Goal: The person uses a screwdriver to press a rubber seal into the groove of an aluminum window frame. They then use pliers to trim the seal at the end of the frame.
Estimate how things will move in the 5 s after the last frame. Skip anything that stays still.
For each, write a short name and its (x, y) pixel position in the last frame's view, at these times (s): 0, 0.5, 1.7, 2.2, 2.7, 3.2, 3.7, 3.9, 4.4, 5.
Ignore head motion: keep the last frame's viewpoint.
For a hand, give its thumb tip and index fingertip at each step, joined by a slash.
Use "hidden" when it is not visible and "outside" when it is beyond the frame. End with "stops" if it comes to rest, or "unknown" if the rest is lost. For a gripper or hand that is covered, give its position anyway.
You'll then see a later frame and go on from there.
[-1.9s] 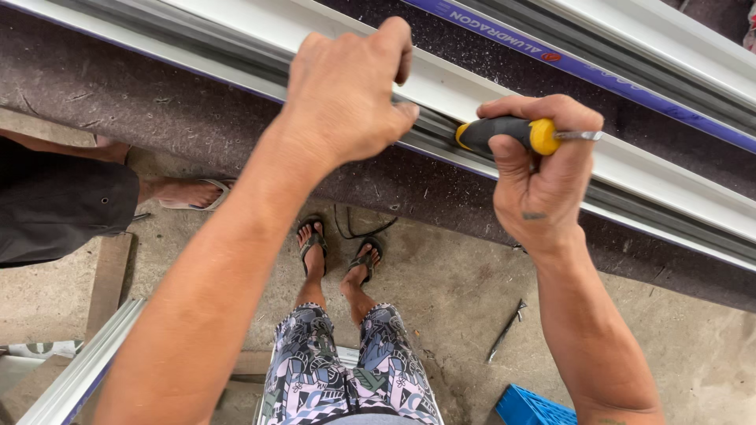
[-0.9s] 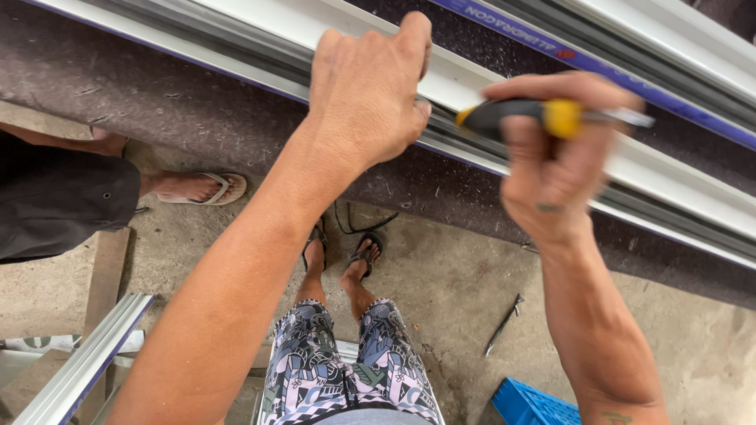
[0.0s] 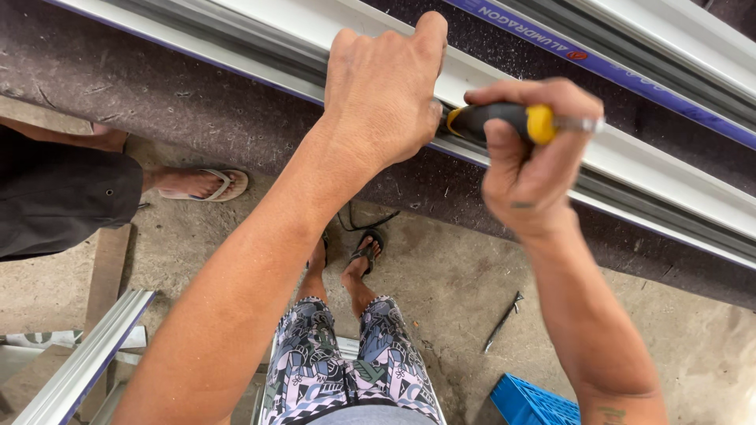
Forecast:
black and yellow screwdriver: (515, 122) (502, 101) (602, 125) (605, 112) (558, 99) (575, 94) (573, 99) (530, 92) (554, 82) (439, 82)
long black rubber seal strip: (444, 118) (431, 106) (444, 106) (444, 105) (400, 86) (405, 90) (401, 95) (404, 93) (408, 93) (401, 90)
left hand: (424, 101)/(427, 56) (421, 86)/(403, 34) (419, 86)/(418, 43) (422, 83)/(418, 41) (383, 66)/(364, 12) (382, 67)/(369, 17) (381, 69)/(368, 14) (384, 73)/(368, 15) (388, 73)/(371, 19) (390, 70)/(376, 14)
right hand: (503, 117)/(541, 91) (465, 103)/(518, 81) (516, 108)/(550, 78) (498, 101)/(521, 69) (523, 112)/(569, 62) (450, 102)/(488, 74) (445, 98)/(484, 69) (457, 89)/(495, 58) (456, 89)/(485, 55) (433, 88)/(474, 38)

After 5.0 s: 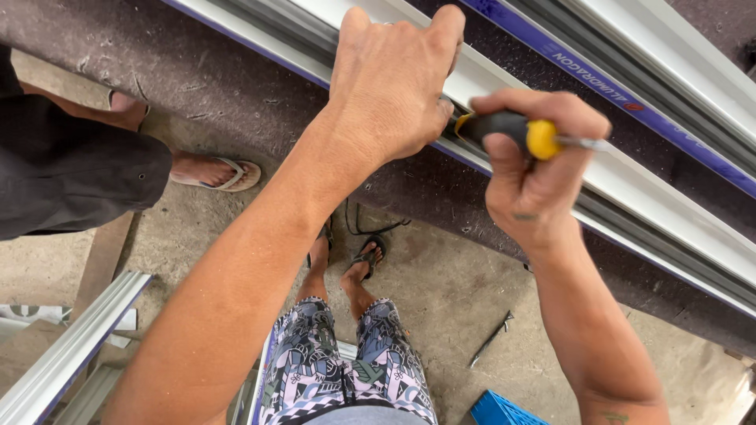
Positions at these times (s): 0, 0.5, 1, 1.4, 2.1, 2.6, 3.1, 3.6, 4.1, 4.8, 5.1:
black and yellow screwdriver: (520, 133) (527, 134) (536, 131) (573, 123) (535, 115) (549, 104) (541, 108) (524, 106) (507, 120) (521, 95) (477, 91)
long black rubber seal strip: (454, 123) (453, 122) (438, 113) (438, 111) (438, 112) (443, 111) (447, 114) (428, 97) (429, 94) (424, 100) (416, 97)
left hand: (445, 102)/(445, 49) (442, 103)/(446, 54) (424, 93)/(415, 48) (419, 92)/(414, 48) (408, 93)/(414, 47) (404, 93)/(413, 44) (412, 96)/(418, 40) (406, 78)/(388, 38) (410, 71)/(399, 34) (392, 67)/(397, 11) (392, 70)/(396, 17)
right hand: (517, 139)/(559, 99) (512, 133)/(561, 115) (515, 141)/(554, 113) (533, 134)/(555, 95) (492, 127)/(509, 96) (511, 110)/(532, 81) (502, 113)/(537, 78) (504, 116)/(544, 88) (486, 122)/(518, 90) (482, 91)/(511, 51) (525, 102)/(557, 41)

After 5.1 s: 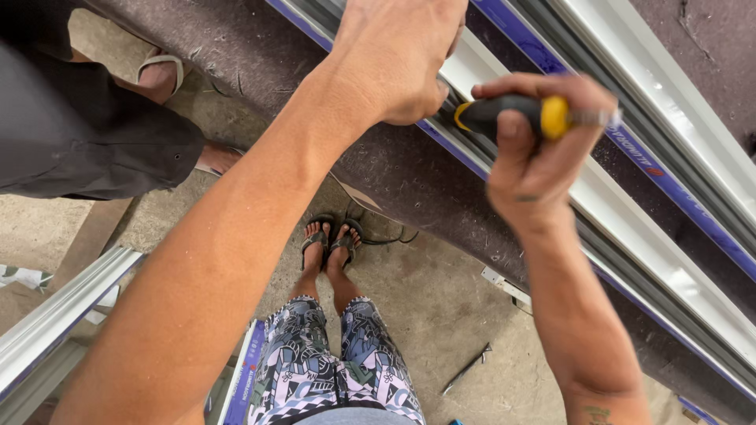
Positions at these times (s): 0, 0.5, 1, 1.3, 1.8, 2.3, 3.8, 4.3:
black and yellow screwdriver: (529, 116) (516, 112) (598, 118) (511, 107) (500, 80) (494, 83) (583, 193) (597, 202)
long black rubber seal strip: (449, 109) (445, 101) (447, 85) (438, 82) (433, 83) (436, 89) (409, 114) (418, 119)
left hand: (430, 78)/(448, 27) (431, 80)/(439, 38) (416, 64)/(410, 19) (416, 64)/(411, 19) (416, 67)/(415, 21) (420, 67)/(419, 22) (398, 79)/(392, 31) (409, 96)/(403, 50)
right hand: (577, 135)/(615, 86) (493, 102)/(530, 78) (588, 130)/(639, 82) (524, 123)/(556, 78) (492, 76)/(529, 29) (486, 79)/(527, 35) (526, 163)/(558, 148) (539, 177)/(576, 154)

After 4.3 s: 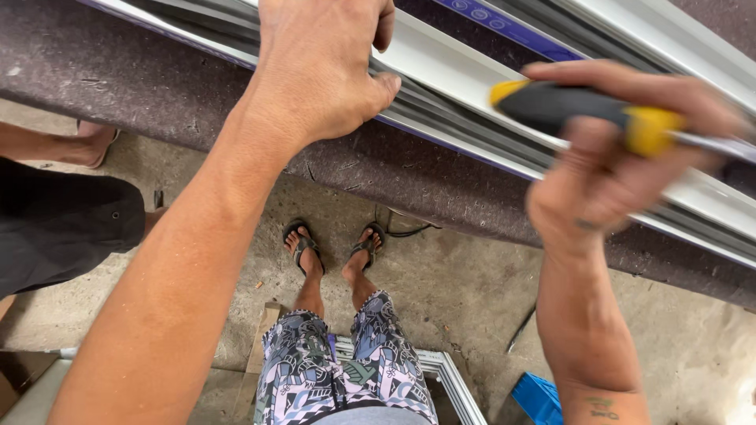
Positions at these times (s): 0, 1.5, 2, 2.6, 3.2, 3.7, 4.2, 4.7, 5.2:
black and yellow screwdriver: (608, 120) (581, 102) (590, 98) (498, 97) (583, 97) (570, 103) (613, 115) (523, 168) (537, 157)
long black rubber seal strip: (411, 102) (426, 98) (430, 98) (427, 96) (431, 96) (433, 104) (433, 107) (362, 77) (388, 91)
left hand: (396, 84)/(378, 43) (410, 70)/(398, 38) (408, 71)/(400, 40) (413, 69)/(416, 29) (394, 58)/(420, 19) (400, 75)/(425, 17) (406, 72)/(417, 9) (342, 63)/(307, 32) (377, 73)/(338, 56)
right hand: (544, 115)/(573, 82) (516, 111)/(557, 66) (509, 107)/(556, 61) (478, 97)/(521, 66) (517, 117)/(562, 67) (480, 103)/(537, 59) (556, 96)/(591, 80) (494, 168)/(513, 134) (506, 157)/(518, 126)

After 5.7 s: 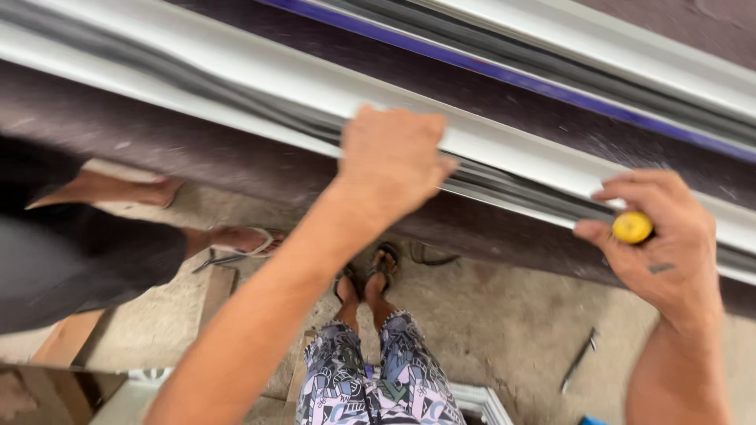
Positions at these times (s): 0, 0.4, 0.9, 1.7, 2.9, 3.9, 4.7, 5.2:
black and yellow screwdriver: (631, 226) (623, 237) (718, 257) (692, 250) (637, 221) (569, 180) (661, 222) (610, 203)
long black rubber seal strip: (461, 172) (491, 181) (493, 169) (501, 164) (499, 164) (498, 159) (466, 137) (464, 141)
left hand: (453, 169)/(423, 157) (483, 174)/(466, 154) (485, 157)/(467, 145) (494, 151)/(474, 143) (491, 147)/(480, 132) (496, 143)/(492, 119) (460, 120)/(447, 111) (454, 119)/(445, 113)
right hand: (583, 238)/(613, 208) (600, 247)/(645, 221) (607, 213)/(675, 204) (639, 224)/(647, 204) (547, 188)/(597, 185) (555, 166)/(617, 154) (646, 216)/(628, 183) (525, 179)/(575, 174)

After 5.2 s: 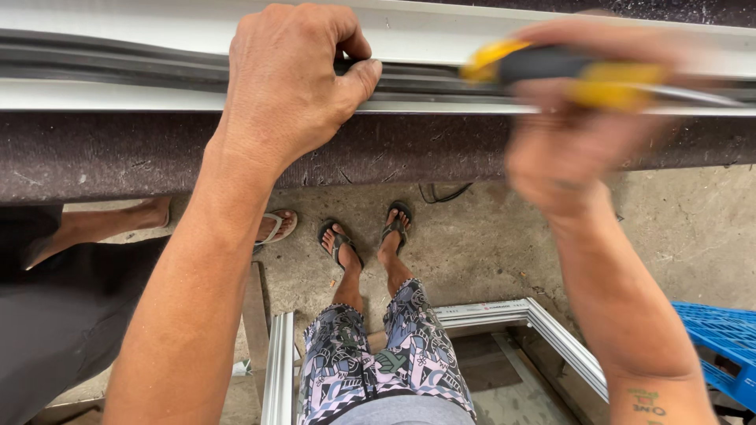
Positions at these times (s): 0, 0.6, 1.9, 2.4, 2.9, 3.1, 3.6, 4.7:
black and yellow screwdriver: (579, 77) (543, 51) (471, 65) (463, 54) (492, 44) (451, 56) (462, 61) (520, 38)
long black rubber seal strip: (395, 81) (388, 82) (388, 77) (385, 75) (386, 81) (379, 80) (359, 87) (354, 93)
left hand: (372, 63)/(360, 61) (372, 62)/(356, 57) (369, 61)/(356, 62) (374, 60)/(357, 57) (369, 63)/(355, 62) (371, 64)/(356, 62) (343, 70)/(321, 61) (328, 74)/(318, 73)
right hand: (476, 94)/(527, 62) (451, 82)/(496, 50) (436, 76)/(484, 31) (441, 53)/(477, 12) (439, 61)/(481, 24) (436, 57)/(475, 20) (432, 77)/(475, 36) (423, 70)/(457, 27)

